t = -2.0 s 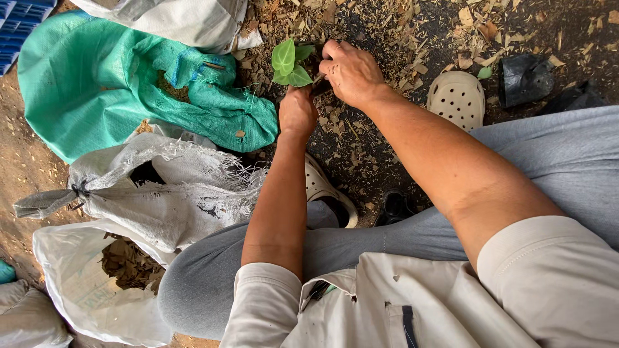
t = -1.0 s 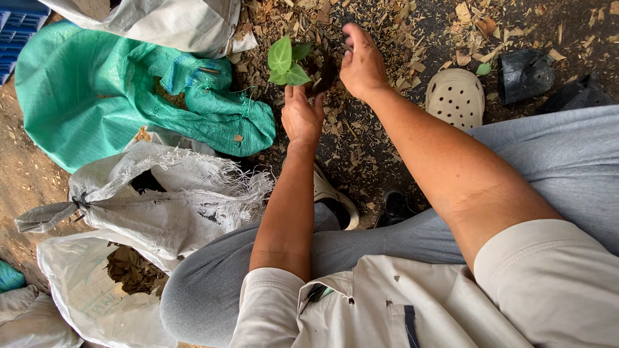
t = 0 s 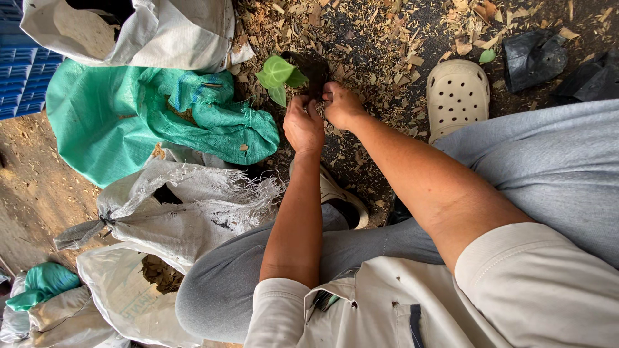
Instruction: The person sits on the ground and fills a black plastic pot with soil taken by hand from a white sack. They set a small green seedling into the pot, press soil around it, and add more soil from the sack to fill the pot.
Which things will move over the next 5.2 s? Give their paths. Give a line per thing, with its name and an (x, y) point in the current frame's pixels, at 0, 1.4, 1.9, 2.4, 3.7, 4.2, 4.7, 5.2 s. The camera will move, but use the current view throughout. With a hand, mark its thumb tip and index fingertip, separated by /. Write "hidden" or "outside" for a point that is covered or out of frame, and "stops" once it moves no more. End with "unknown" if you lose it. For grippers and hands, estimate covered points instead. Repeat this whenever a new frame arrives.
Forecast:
black plastic pot with green seedling: (301, 76) (300, 72) (295, 70) (298, 69) (293, 66) (287, 73) (287, 66) (277, 47)
left hand: (313, 101)/(306, 98) (305, 92)/(288, 86) (296, 99)/(292, 96) (306, 99)/(301, 91) (302, 93)/(292, 84) (294, 97)/(292, 87) (290, 105)/(285, 89) (284, 59)/(245, 40)
right hand: (332, 108)/(323, 89) (334, 82)/(327, 72) (302, 89)/(316, 87) (303, 80)/(316, 85) (314, 50)/(320, 60) (312, 94)/(309, 75) (334, 48)/(322, 36) unknown

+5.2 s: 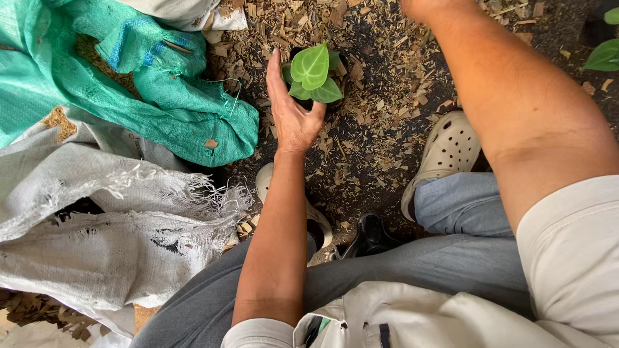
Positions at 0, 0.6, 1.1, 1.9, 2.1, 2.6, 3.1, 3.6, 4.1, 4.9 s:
black plastic pot with green seedling: (316, 77) (313, 93) (307, 114) (297, 140) (301, 132) (314, 121) (316, 116) (320, 121) (322, 117) (317, 121)
handful of dry leaf mulch and soil: hidden (391, 86) (351, 168) (314, 155) (312, 144) hidden hidden hidden hidden hidden
left hand: (316, 93)/(272, 52) (310, 114)/(259, 92) (313, 132)/(266, 115) (287, 149)/(283, 135) (265, 139)/(273, 138) (300, 151)/(290, 136) (317, 154)/(312, 138) (314, 160)/(312, 136) (316, 156)/(311, 134) (320, 153)/(318, 147)

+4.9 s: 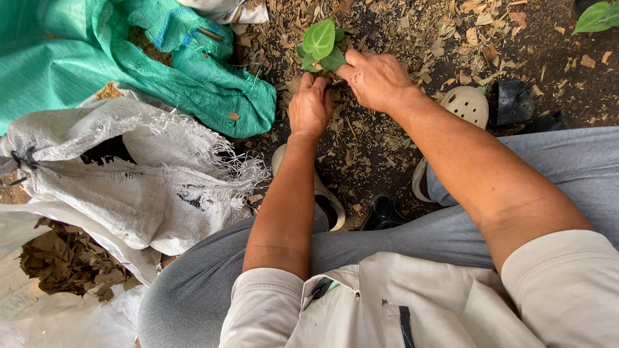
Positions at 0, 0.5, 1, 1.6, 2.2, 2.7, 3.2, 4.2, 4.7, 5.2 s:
black plastic pot with green seedling: (324, 58) (325, 59) (328, 59) (328, 59) (342, 56) (358, 56) (360, 57) (363, 52) stops
left hand: (327, 90)/(325, 85) (331, 92)/(328, 90) (328, 92)/(329, 82) (332, 91)/(329, 83) (348, 72)/(350, 64) (367, 69)/(352, 61) (378, 71)/(359, 70) (389, 47)/(373, 58) (379, 61)/(360, 65) (373, 71)/(366, 69)
right hand: (357, 82)/(346, 75) (363, 83)/(349, 77) (352, 84)/(351, 78) (367, 84)/(354, 79) (350, 83)/(351, 91) (352, 91)/(353, 90) (347, 98)/(355, 98) (354, 87)/(354, 99) (350, 90)/(354, 97) (362, 81)/(360, 89)

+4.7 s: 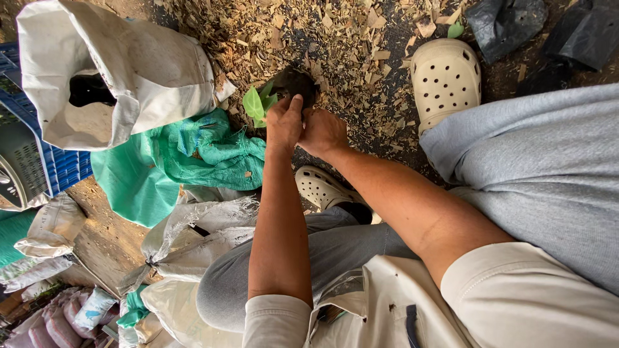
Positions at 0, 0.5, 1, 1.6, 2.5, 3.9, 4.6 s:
black plastic pot with green seedling: (286, 91) (288, 90) (285, 101) (264, 120) (249, 130) (256, 116) (265, 108)
left hand: (301, 94)/(300, 95) (296, 111)/(300, 102) (300, 129)/(300, 119) (264, 141)/(263, 148) (259, 146)/(274, 146) (262, 137)/(277, 137) (281, 123)/(298, 123)
right hand: (294, 131)/(305, 130) (305, 111)/(310, 117) (307, 107)/(311, 117) (292, 127)/(291, 122) (268, 157)/(266, 147) (279, 149)/(271, 134) (292, 129)/(294, 123)

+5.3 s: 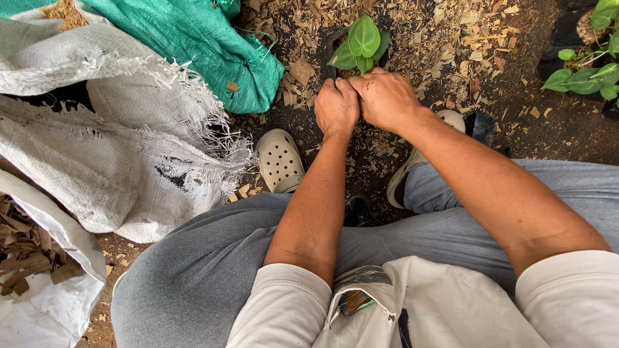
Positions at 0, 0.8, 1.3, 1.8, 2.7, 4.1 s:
black plastic pot with green seedling: (353, 54) (351, 52) (349, 55) (353, 47) (356, 48) (363, 69)
left hand: (340, 79)/(341, 91) (336, 76)/(341, 88) (355, 80)/(353, 95) (343, 71)/(344, 83) (336, 62)/(336, 74) (351, 86)/(339, 90)
right hand: (362, 98)/(354, 84) (357, 101)/(341, 77) (387, 88)/(375, 82) (371, 83)/(368, 82) (360, 89)/(362, 85) (356, 116)/(357, 121)

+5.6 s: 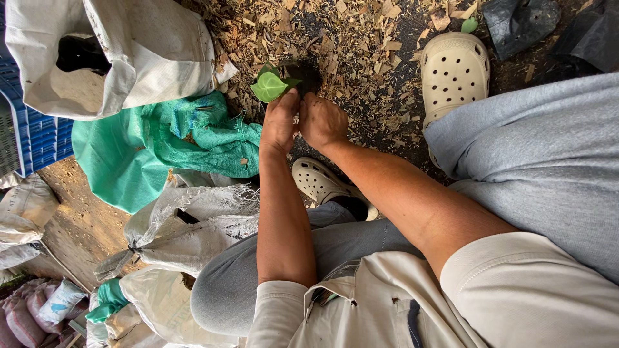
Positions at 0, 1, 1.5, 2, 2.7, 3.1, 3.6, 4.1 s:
black plastic pot with green seedling: (292, 81) (292, 77) (287, 81) (285, 80) (281, 68) (276, 55) (283, 67) (278, 66)
left hand: (292, 91)/(300, 91) (301, 87)/(295, 74) (306, 80)/(306, 78) (294, 102)/(301, 92) (301, 92)/(298, 82) (299, 81)/(299, 78) (307, 94)/(307, 88) (308, 86)/(304, 63)
right hand: (301, 103)/(308, 110) (298, 106)/(303, 105) (301, 109)/(309, 112) (307, 88)/(313, 97) (296, 67)/(306, 77) (291, 50)/(308, 60) (305, 70)/(313, 77) (302, 60)/(311, 73)

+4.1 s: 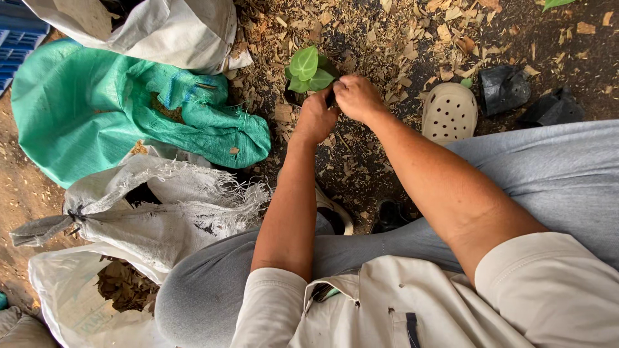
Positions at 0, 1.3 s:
black plastic pot with green seedling: (309, 79) (306, 105)
left hand: (335, 105)/(334, 84) (323, 119)/(326, 112)

